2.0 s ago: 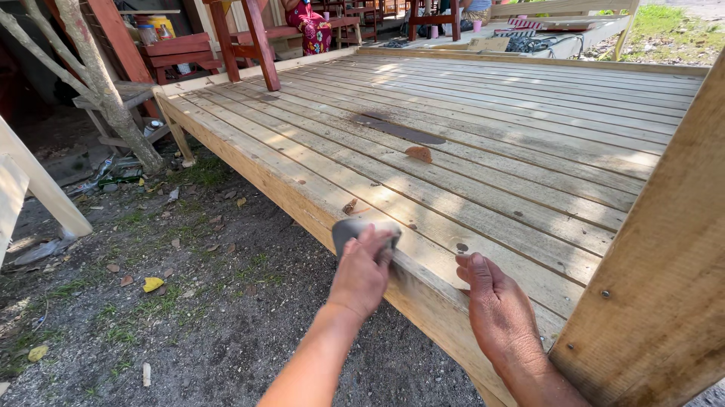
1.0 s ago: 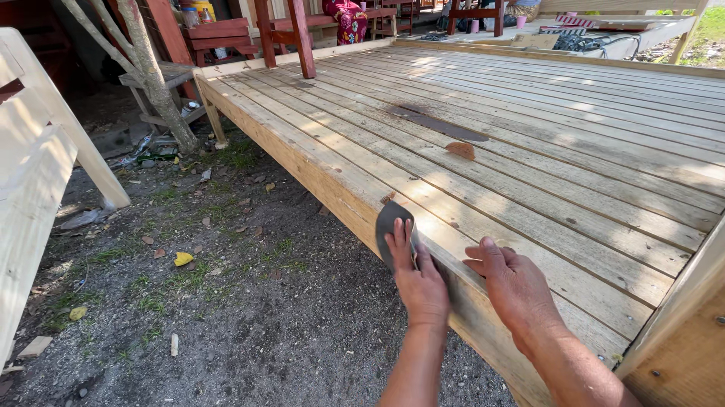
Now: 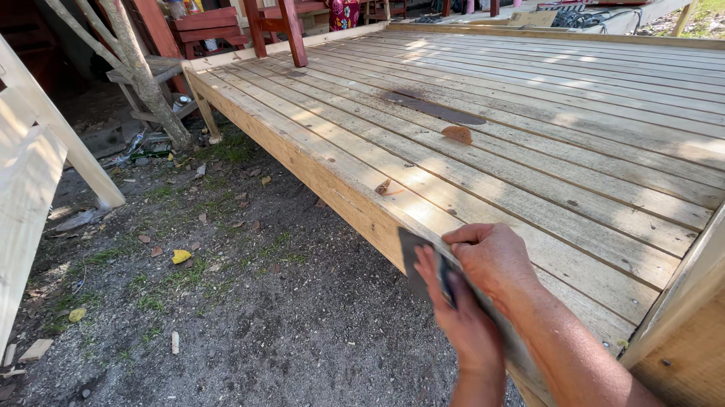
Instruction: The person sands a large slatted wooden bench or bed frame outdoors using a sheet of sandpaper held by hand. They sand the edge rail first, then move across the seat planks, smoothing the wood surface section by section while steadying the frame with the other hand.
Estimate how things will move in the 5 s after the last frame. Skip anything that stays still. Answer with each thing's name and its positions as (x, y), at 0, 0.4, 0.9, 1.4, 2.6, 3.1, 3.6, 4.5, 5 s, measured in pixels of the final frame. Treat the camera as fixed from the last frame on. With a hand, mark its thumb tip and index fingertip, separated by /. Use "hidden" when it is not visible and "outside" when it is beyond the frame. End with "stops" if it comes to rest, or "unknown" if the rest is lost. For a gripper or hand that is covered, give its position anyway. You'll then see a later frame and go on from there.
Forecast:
dark gray sandpaper sheet: (426, 266) (402, 246) (421, 271) (460, 317) (391, 268) (392, 259) (412, 257) (395, 248) (416, 258)
left hand: (453, 274)/(429, 250) (428, 254)/(408, 234) (446, 279)/(426, 256) (479, 318)/(451, 294) (401, 268)/(411, 261) (408, 261)/(404, 251) (438, 263)/(414, 238) (418, 256)/(403, 238) (434, 269)/(414, 243)
right hand: (453, 249)/(445, 242) (455, 250)/(446, 242) (440, 247)/(442, 239) (439, 248)/(441, 241) (440, 247)/(442, 243) (441, 247)/(442, 243) (446, 232)/(446, 241) (454, 209)/(443, 240) (453, 209)/(441, 240)

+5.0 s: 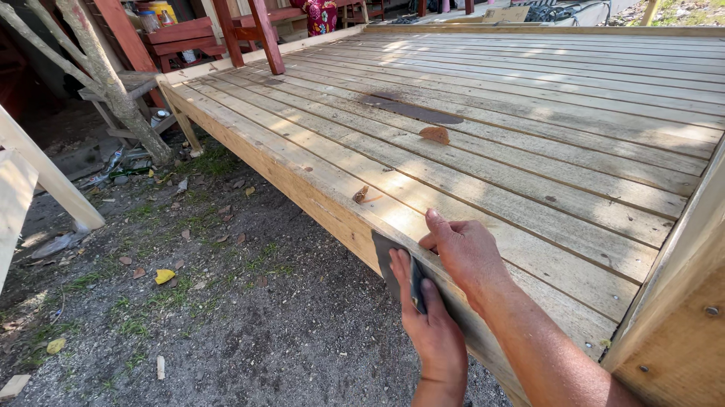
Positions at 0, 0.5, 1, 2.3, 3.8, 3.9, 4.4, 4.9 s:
dark gray sandpaper sheet: (399, 267) (403, 269) (416, 294) (377, 233) (300, 187) (291, 177) (258, 143) (390, 117)
small dry brown leaf: (360, 194) (360, 194) (360, 194) (360, 194) (360, 194) (360, 194) (274, 129) (249, 98)
left hand: (418, 276)/(396, 250) (430, 288)/(414, 257) (441, 305)/(419, 276) (406, 261)/(416, 226) (342, 192)/(347, 185) (329, 180)/(332, 171) (294, 142)/(290, 144) (397, 133)/(415, 122)
right hand: (431, 212)/(423, 245) (430, 213)/(424, 245) (432, 214)/(425, 246) (457, 201)/(446, 206) (344, 167)/(353, 179) (330, 158)/(341, 169) (390, 146)/(397, 153) (417, 135)/(425, 142)

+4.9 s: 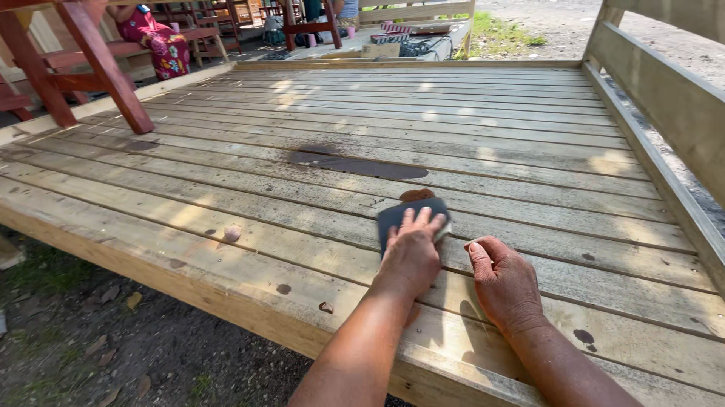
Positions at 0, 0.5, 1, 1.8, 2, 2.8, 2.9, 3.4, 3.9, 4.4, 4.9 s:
dark gray sandpaper sheet: (412, 223) (411, 213) (407, 208) (455, 201) (487, 210) (643, 265) (586, 250) (579, 248) hidden outside outside
left hand: (431, 241)/(438, 223) (428, 238)/(435, 216) (410, 237)/(427, 216) (451, 214)/(453, 209) (476, 187)/(480, 193) (544, 226)/(542, 220) (543, 225)/(543, 219) (549, 228)/(550, 223) outside outside outside
right hand: (476, 249)/(473, 249) (453, 267)/(457, 244) (441, 252)/(451, 210) (464, 205)/(502, 186) (512, 207)/(518, 195) (588, 282)/(601, 248) (550, 276)/(552, 240) (561, 266)/(560, 238) outside outside outside

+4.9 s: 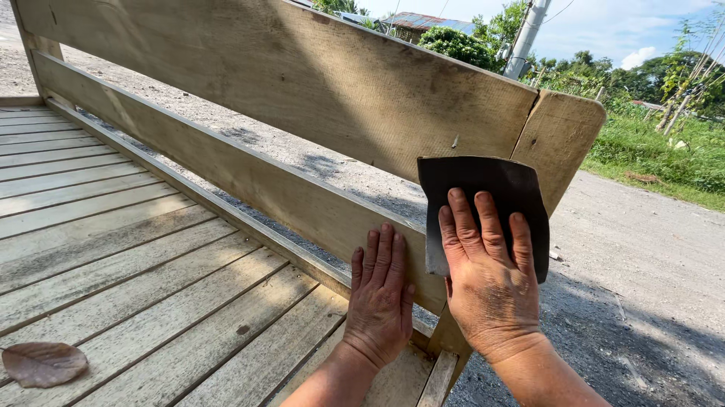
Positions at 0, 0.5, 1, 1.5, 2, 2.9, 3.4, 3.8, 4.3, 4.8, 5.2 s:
dark gray sandpaper sheet: (484, 215) (481, 226) (521, 214) (528, 214) (545, 169) (583, 83) (536, 179) (501, 246) (495, 253) (508, 273) (520, 253)
left hand: (408, 283)/(394, 233) (410, 286)/(397, 235) (427, 296)/(417, 244) (430, 297)/(420, 244) (462, 234)/(451, 177) (457, 215)/(463, 161) (429, 206)/(436, 167) (406, 190)/(408, 148) (445, 197)/(439, 155) (456, 204)/(455, 162) (455, 207)/(455, 164)
right hand: (461, 268)/(451, 217) (458, 283)/(441, 233) (480, 279)/(464, 208) (484, 271)/(468, 195) (493, 225)/(480, 151) (536, 169)/(527, 85) (518, 257)/(497, 195) (489, 292)/(466, 252) (475, 312)/(457, 275) (500, 326)/(467, 288) (505, 312)/(486, 273)

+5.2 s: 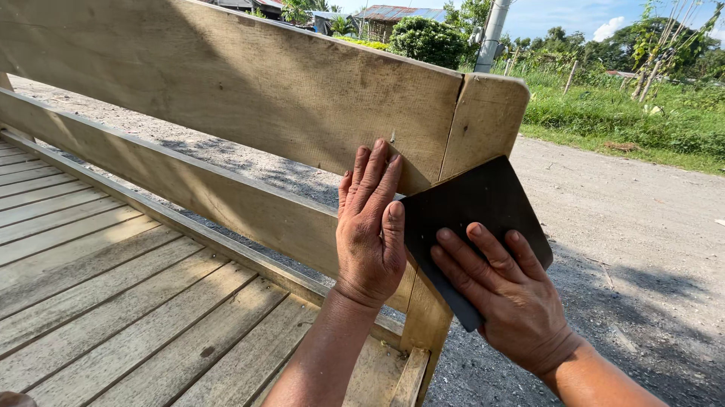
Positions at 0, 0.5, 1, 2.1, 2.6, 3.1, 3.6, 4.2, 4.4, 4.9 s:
dark gray sandpaper sheet: (476, 237) (465, 263) (461, 265) (461, 193) (453, 201) (462, 255) (454, 246) (431, 309) (401, 334) (315, 304)
left hand: (395, 199)/(396, 154) (383, 195)/(393, 158) (379, 194)/(391, 159) (355, 188)/(367, 154) (353, 185)/(368, 151) (383, 195)/(394, 157) (381, 198)/(394, 163) (376, 193)/(388, 163) (324, 218)/(337, 190) (174, 329)/(157, 303)
right hand: (468, 299)/(443, 261) (456, 320)/(440, 279) (455, 307)/(426, 271) (455, 247)/(419, 201) (441, 259)/(414, 217) (445, 311)/(426, 272) (431, 299)/(418, 260) (413, 347)/(400, 309) (405, 370)/(395, 344) (304, 341)/(290, 311)

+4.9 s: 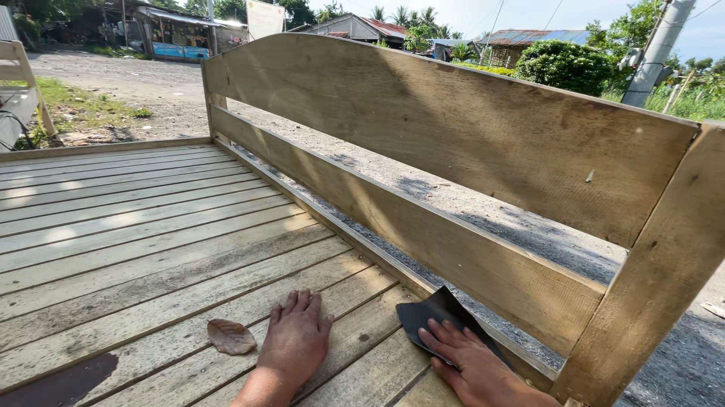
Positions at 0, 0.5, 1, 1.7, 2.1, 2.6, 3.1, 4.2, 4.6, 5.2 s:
dark gray sandpaper sheet: (447, 328) (338, 300) (219, 307) (195, 277) (240, 249) (234, 256) (296, 244) (100, 293) (75, 276) (205, 262)
large dry brown leaf: (231, 336) (220, 328) outside stops
left hand: (329, 318)/(316, 292) (291, 315)/(274, 289) (138, 339)/(105, 321) (139, 337)/(106, 322) (143, 332)/(102, 315) (147, 330)/(101, 316) (106, 329)/(66, 325) (78, 317)/(77, 311) (46, 305)/(55, 297) (86, 310)/(81, 301)
right hand: (434, 362)/(421, 329) (319, 328)/(311, 307) (196, 335)/(190, 316) (171, 298)/(164, 283) (209, 267)/(207, 253) (198, 272)/(200, 256) (259, 253)/(262, 236) (135, 274)/(128, 256) (125, 264)/(110, 270) (188, 288)/(190, 265)

